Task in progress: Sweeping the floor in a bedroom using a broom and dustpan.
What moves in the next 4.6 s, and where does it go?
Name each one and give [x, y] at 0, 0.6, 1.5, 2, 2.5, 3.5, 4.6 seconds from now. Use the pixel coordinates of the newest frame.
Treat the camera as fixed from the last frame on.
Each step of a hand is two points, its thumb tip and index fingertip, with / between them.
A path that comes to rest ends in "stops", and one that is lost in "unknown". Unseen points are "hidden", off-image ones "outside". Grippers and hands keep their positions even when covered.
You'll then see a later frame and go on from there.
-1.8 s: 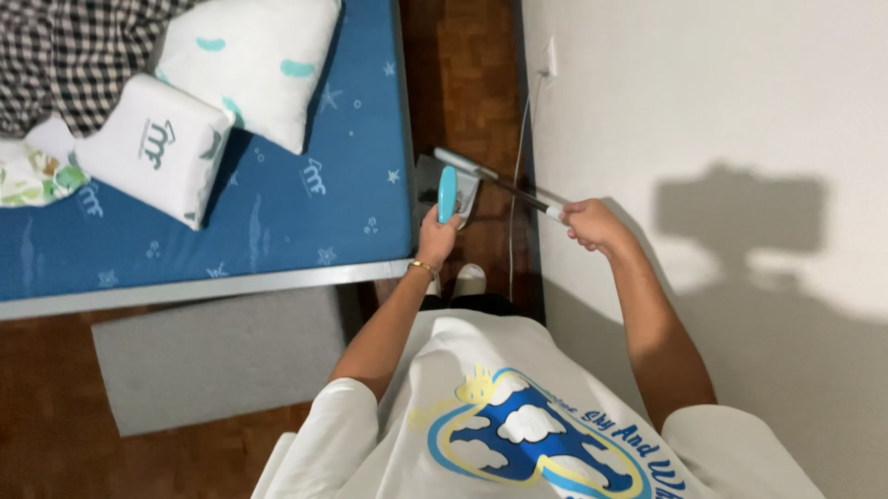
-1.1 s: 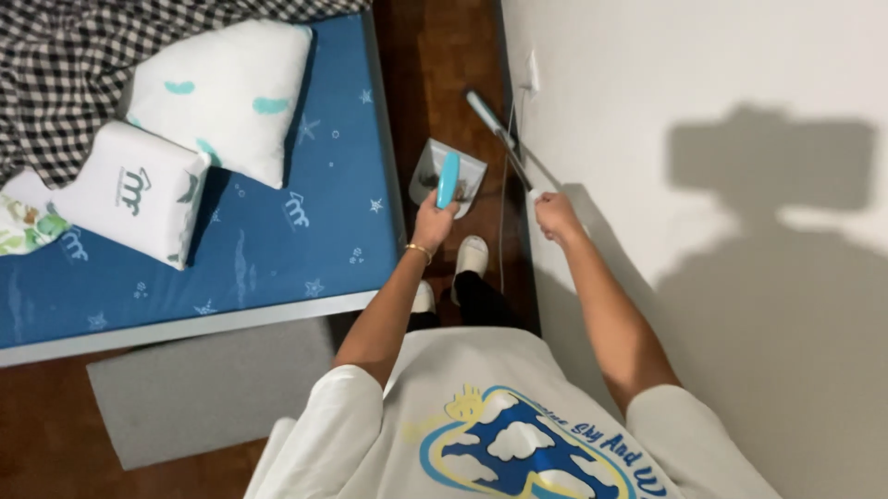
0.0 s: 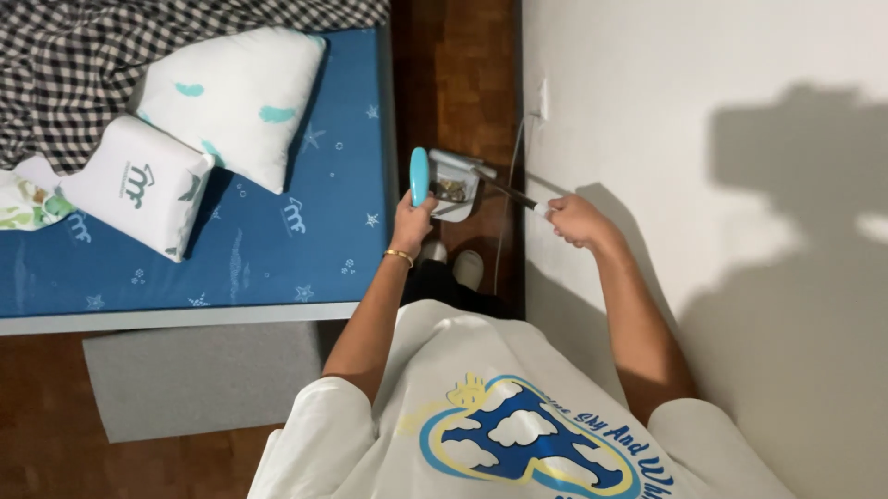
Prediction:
grey dustpan with turquoise handle: [438, 186] [401, 117] [405, 68] [404, 63] [401, 70] [458, 32] [412, 28]
long-handled broom: [501, 187] [463, 87] outside [450, 52] [450, 82] [498, 45] outside
left hand: [437, 200]/[432, 196] [409, 144]/[406, 137] [418, 97]/[414, 96] [416, 94]/[412, 94] [416, 97]/[412, 96] [472, 58]/[466, 53] [420, 44]/[415, 43]
right hand: [551, 213]/[552, 205] [513, 140]/[523, 133] [492, 38]/[497, 40] [478, 109]/[486, 109] [506, 105]/[507, 110] [521, 106]/[523, 111] [526, 30]/[537, 35]

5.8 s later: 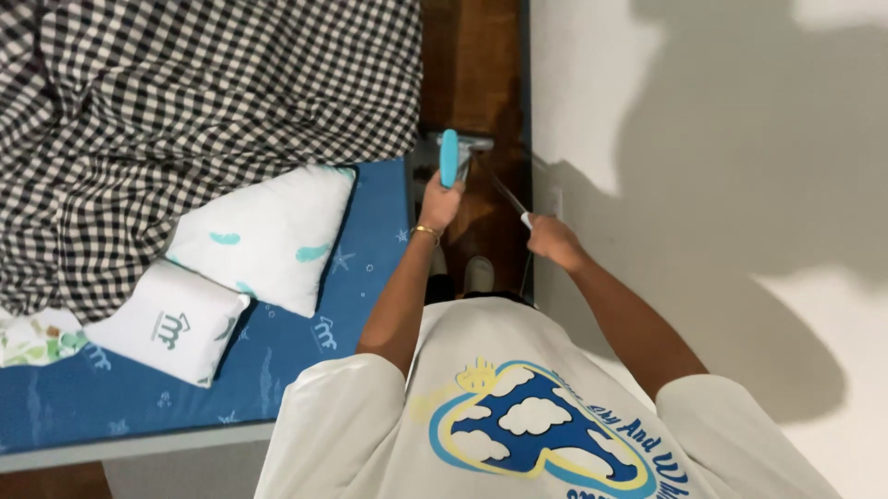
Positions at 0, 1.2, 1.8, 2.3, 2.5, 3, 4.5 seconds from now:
grey dustpan with turquoise handle: [448, 158] [473, 67] [471, 51] [464, 63] [462, 68] [452, 59] outside
long-handled broom: [497, 182] outside [518, 35] [509, 89] [509, 99] [518, 26] outside
left hand: [461, 188]/[457, 176] [489, 93]/[480, 87] [485, 85]/[479, 81] [480, 91]/[474, 86] [479, 94]/[468, 87] [465, 85]/[457, 74] [455, 6]/outside
right hand: [536, 238]/[533, 220] [577, 68]/[576, 52] [540, 104]/[541, 91] [541, 145]/[538, 132] [557, 140]/[549, 141] [574, 85]/[573, 75] outside

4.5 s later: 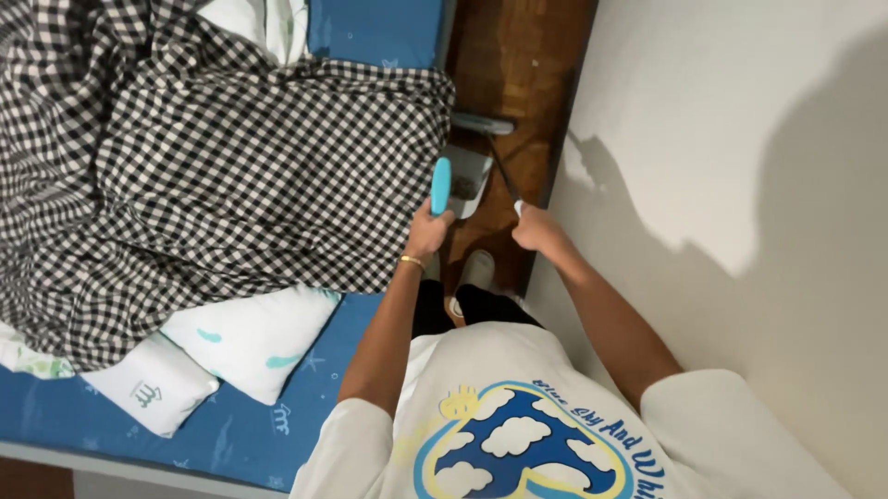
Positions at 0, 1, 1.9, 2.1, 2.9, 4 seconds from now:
grey dustpan with turquoise handle: [452, 183] [463, 163] [494, 80] [494, 77] [480, 86] outside
long-handled broom: [499, 165] [525, 180] [581, 34] [572, 57] [539, 112] outside
left hand: [455, 216]/[449, 201] [468, 192]/[467, 176] [503, 112]/[495, 99] [505, 108]/[498, 96] [488, 113]/[485, 105] outside
right hand: [521, 230]/[525, 208] [556, 255]/[567, 238] [596, 109]/[608, 97] [588, 122]/[594, 109] [584, 175]/[594, 163] outside

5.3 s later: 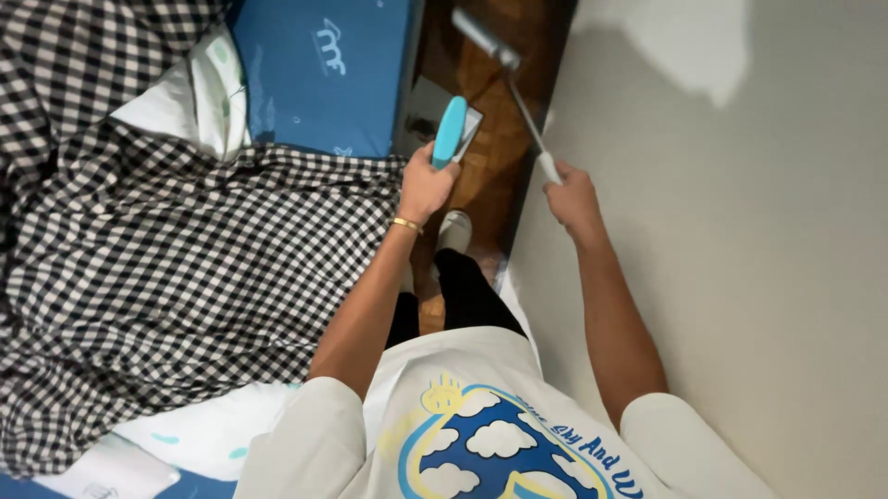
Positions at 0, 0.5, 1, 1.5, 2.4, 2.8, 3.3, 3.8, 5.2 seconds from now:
grey dustpan with turquoise handle: [445, 128] [427, 126] [429, 132] [451, 124] [458, 119] [442, 140] [426, 161] [427, 172] [435, 251]
long-handled broom: [520, 103] [506, 38] [489, 117] [537, 94] [521, 106] [524, 97] [514, 82] [469, 180] [498, 188]
left hand: [456, 168]/[444, 145] [442, 169]/[430, 149] [443, 172]/[433, 151] [469, 168]/[464, 147] [475, 161]/[464, 144] [457, 183]/[448, 162] [441, 205]/[429, 182] [440, 210]/[430, 185] [441, 292]/[432, 269]
right hand: [544, 188]/[551, 165] [528, 106]/[530, 84] [520, 207]/[524, 183] [572, 189]/[581, 165] [549, 192]/[554, 169] [557, 173]/[563, 151] [534, 145]/[538, 136] [505, 263]/[507, 237] [518, 264]/[524, 246]

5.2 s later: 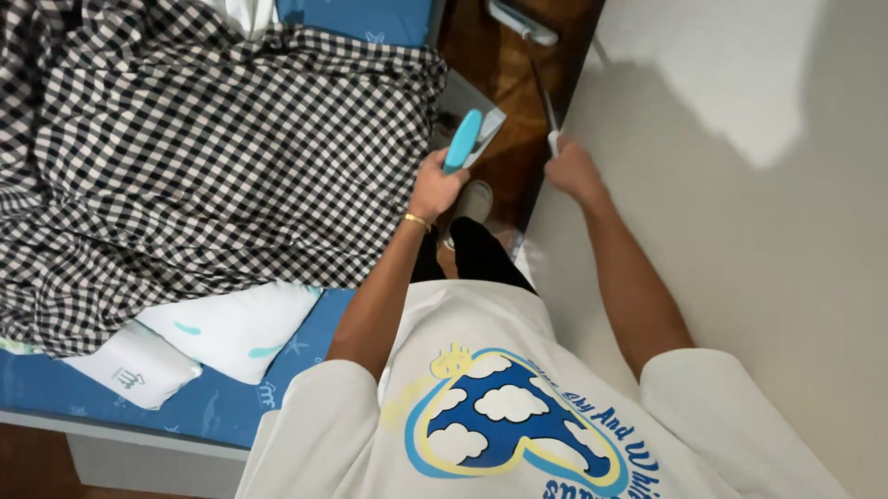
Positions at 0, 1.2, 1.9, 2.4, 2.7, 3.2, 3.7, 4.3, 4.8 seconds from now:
grey dustpan with turquoise handle: [465, 130] [451, 171] [440, 204] [440, 209] [437, 211] [418, 242] [416, 281] [413, 300] [399, 325]
long-handled broom: [537, 76] [508, 198] [548, 115] [499, 200] [488, 250] [481, 287] [504, 261] [473, 302] [449, 366]
left hand: [468, 175]/[461, 154] [452, 210]/[448, 185] [438, 248]/[434, 232] [441, 244]/[438, 227] [440, 244]/[439, 228] [418, 269]/[418, 255] [419, 320]/[416, 294] [421, 335]/[417, 310] [404, 358]/[404, 329]
right hand: [552, 163]/[560, 148] [539, 276]/[545, 254] [559, 166]/[561, 145] [520, 270]/[531, 248] [525, 310]/[531, 290] [531, 360]/[539, 333] [545, 317]/[556, 299] [480, 359]/[485, 343] [497, 425]/[506, 401]

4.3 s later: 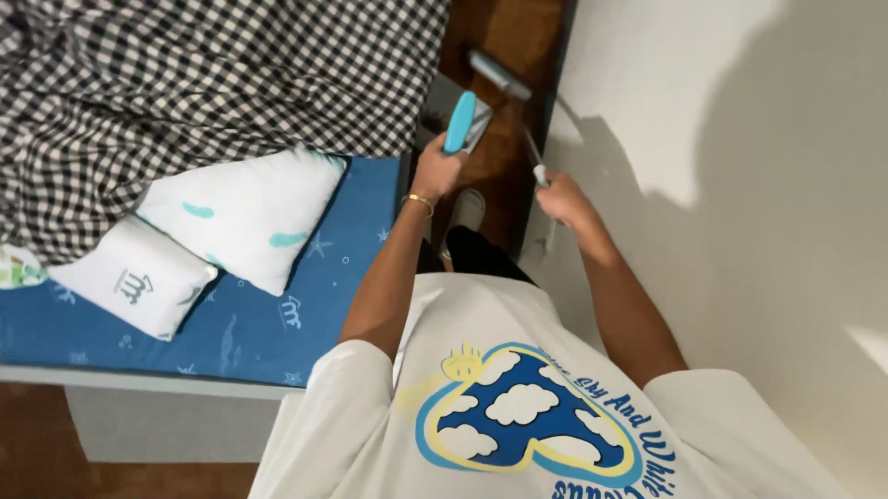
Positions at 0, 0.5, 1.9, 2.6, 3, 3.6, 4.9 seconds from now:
grey dustpan with turquoise handle: [457, 119] [445, 145] [447, 233] [429, 262] [434, 289] [433, 304] [449, 360]
long-handled broom: [522, 125] [508, 181] [496, 224] [494, 282] [523, 251] [496, 260] [514, 321]
left hand: [470, 158]/[460, 140] [454, 183]/[449, 157] [459, 274]/[454, 251] [443, 302]/[440, 273] [443, 324]/[434, 299] [442, 337]/[439, 323] [456, 394]/[455, 369]
right hand: [537, 190]/[538, 181] [575, 229]/[579, 213] [516, 288]/[517, 270] [547, 340]/[557, 317] [571, 304]/[572, 288] [514, 320]/[519, 295] [539, 373]/[551, 354]

